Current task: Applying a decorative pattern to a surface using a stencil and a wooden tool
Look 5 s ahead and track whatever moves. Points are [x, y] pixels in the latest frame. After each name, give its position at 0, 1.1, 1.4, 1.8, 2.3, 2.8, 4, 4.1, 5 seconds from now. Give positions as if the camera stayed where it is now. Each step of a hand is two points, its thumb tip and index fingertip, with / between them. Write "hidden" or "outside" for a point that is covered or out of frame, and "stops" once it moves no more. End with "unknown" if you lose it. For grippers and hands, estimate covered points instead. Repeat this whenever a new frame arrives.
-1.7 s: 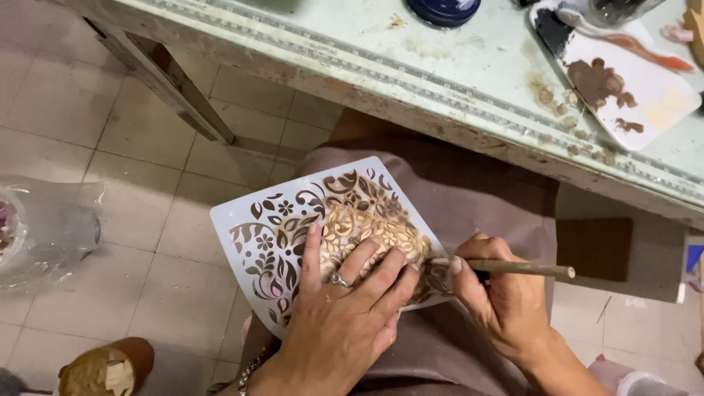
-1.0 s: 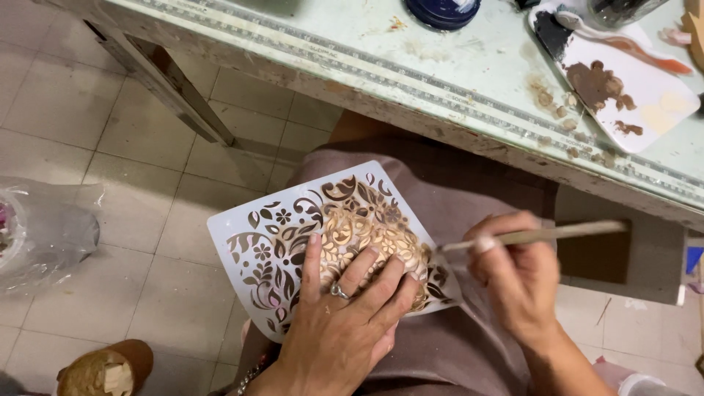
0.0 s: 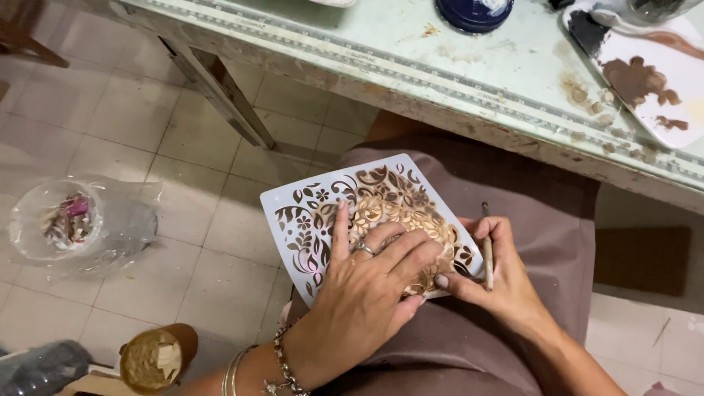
white floral stencil sheet: [372, 231] [365, 232] [360, 230] [356, 229] [362, 226] [365, 230] [359, 229] stops
wooden-handled stencil brush: [487, 249] [560, 273] [511, 259] [451, 284] [457, 276] [465, 273] [456, 310] [466, 317] [472, 320]
left hand: [418, 301]/[436, 247] [416, 304]/[419, 219] [407, 296]/[414, 212] [411, 304]/[403, 215] [409, 302]/[399, 235] [401, 287]/[401, 234] [383, 279]/[393, 228] [387, 282]/[392, 230] [388, 283]/[390, 230]
right hand: [444, 279]/[478, 241] [523, 256]/[495, 235] [454, 263]/[450, 257] [427, 271]/[425, 265] [413, 290]/[430, 263] [424, 293]/[436, 259] [414, 294]/[416, 278] [421, 293]/[423, 277] [429, 299]/[434, 282]

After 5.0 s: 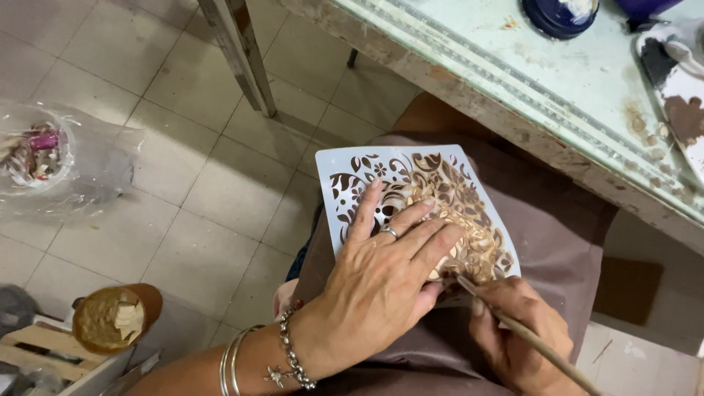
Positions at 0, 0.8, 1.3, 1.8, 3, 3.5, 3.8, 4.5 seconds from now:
white floral stencil sheet: [416, 222] [415, 221] [416, 221] [416, 221] [419, 223] [418, 223] [420, 223] [430, 218]
wooden-handled stencil brush: [526, 335] [500, 339] [490, 339] [496, 333] [503, 314] [502, 315] [500, 316] [494, 303]
left hand: [436, 284]/[460, 230] [432, 286]/[459, 228] [432, 283]/[461, 231] [433, 283]/[461, 228] [426, 277]/[464, 232] [422, 274]/[465, 231] [424, 269]/[467, 231] [451, 278]/[477, 224]
right hand: [477, 306]/[487, 290] [458, 310]/[464, 301] [452, 308]/[457, 301] [450, 309]/[455, 297] [452, 293]/[461, 281] [452, 292]/[459, 280] [451, 290]/[455, 280] [454, 315]/[474, 284]

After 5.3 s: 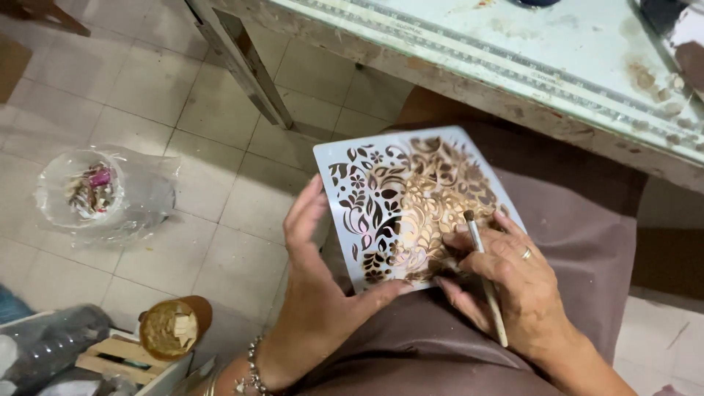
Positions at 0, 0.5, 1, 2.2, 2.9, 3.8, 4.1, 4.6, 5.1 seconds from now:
white floral stencil sheet: [415, 209] [429, 203] [435, 203] [432, 203] [426, 208] [421, 207] stops
wooden-handled stencil brush: [486, 279] [499, 273] [508, 270] [510, 270] [540, 275] [495, 308] [494, 302] [498, 284] [505, 277]
left hand: [407, 284]/[321, 196] [395, 284]/[346, 238] [433, 278]/[433, 274] [450, 304]/[472, 262] [444, 307]/[462, 264] [436, 298]/[449, 266] [439, 295]/[450, 264] [441, 295]/[452, 263] [439, 299]/[457, 261]
right hand: [441, 284]/[465, 266] [452, 280]/[477, 259] [462, 278]/[488, 256] [465, 282]/[491, 255] [512, 274]/[501, 245] [455, 278]/[459, 271] [456, 274]/[463, 268] [455, 268]/[461, 257] [461, 261]/[467, 257]

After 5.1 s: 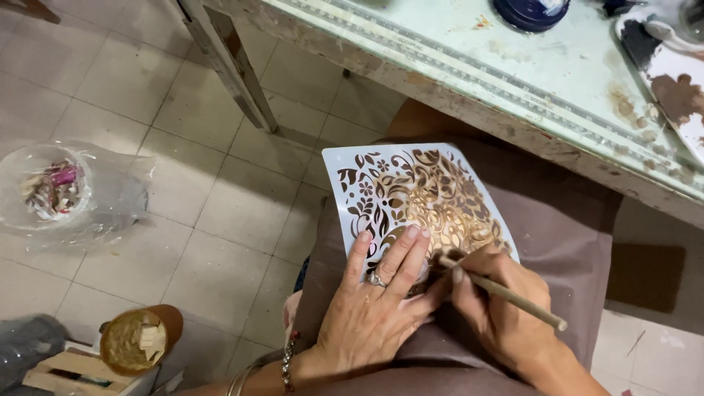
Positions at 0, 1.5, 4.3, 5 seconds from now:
white floral stencil sheet: [418, 218] [421, 212] [446, 214] [413, 221]
wooden-handled stencil brush: [502, 291] outside hidden [533, 252]
left hand: [435, 312]/[454, 275] [445, 307]/[471, 269] [454, 320]/[480, 273] [439, 315]/[445, 281]
right hand: [458, 275]/[465, 271] outside unknown

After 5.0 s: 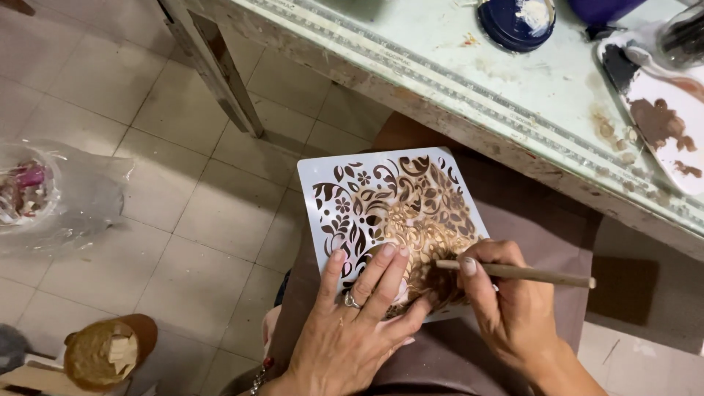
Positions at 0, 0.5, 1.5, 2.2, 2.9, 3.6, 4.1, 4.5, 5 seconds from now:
wooden-handled stencil brush: [515, 273] outside [541, 284] [502, 271] [484, 255] [487, 279] [482, 286] [480, 301] [472, 328]
left hand: [419, 334]/[427, 300] [416, 331]/[437, 294] [413, 324]/[427, 295] [413, 336]/[423, 300] [409, 337]/[415, 308] [407, 334]/[406, 316] [409, 335]/[428, 299] [415, 325]/[434, 291] [403, 323]/[429, 295]
right hand: [473, 267]/[473, 262] [690, 180]/[677, 193] [491, 282]/[489, 270] [456, 269]/[458, 258] [445, 261]/[449, 250] [442, 276]/[444, 263] [438, 282]/[440, 269] [433, 290]/[432, 277] [428, 308]/[427, 291]

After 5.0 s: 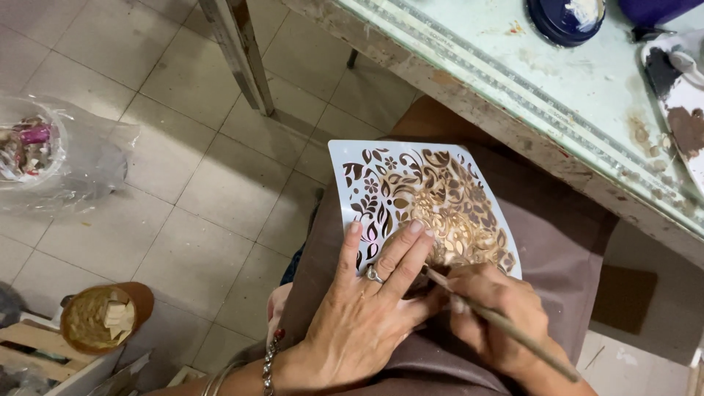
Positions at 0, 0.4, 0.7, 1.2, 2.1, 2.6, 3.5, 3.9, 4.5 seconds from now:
wooden-handled stencil brush: [500, 322] [487, 324] [537, 337] [654, 276] outside [559, 257] [528, 256] [529, 252] [535, 254]
left hand: [424, 312]/[454, 286] [420, 314]/[447, 289] [414, 313]/[450, 285] [436, 311]/[456, 283] [443, 301]/[463, 281] [425, 306]/[451, 283] [429, 306]/[453, 281] [424, 303]/[450, 284] [430, 307]/[450, 283]
right hand: [455, 299]/[455, 282] [444, 299]/[446, 281] [489, 310]/[482, 296] [601, 253]/[608, 255] [686, 151]/[684, 153] [510, 255]/[509, 248] [485, 254]/[488, 245] [486, 252]/[492, 242] [494, 255]/[498, 246]

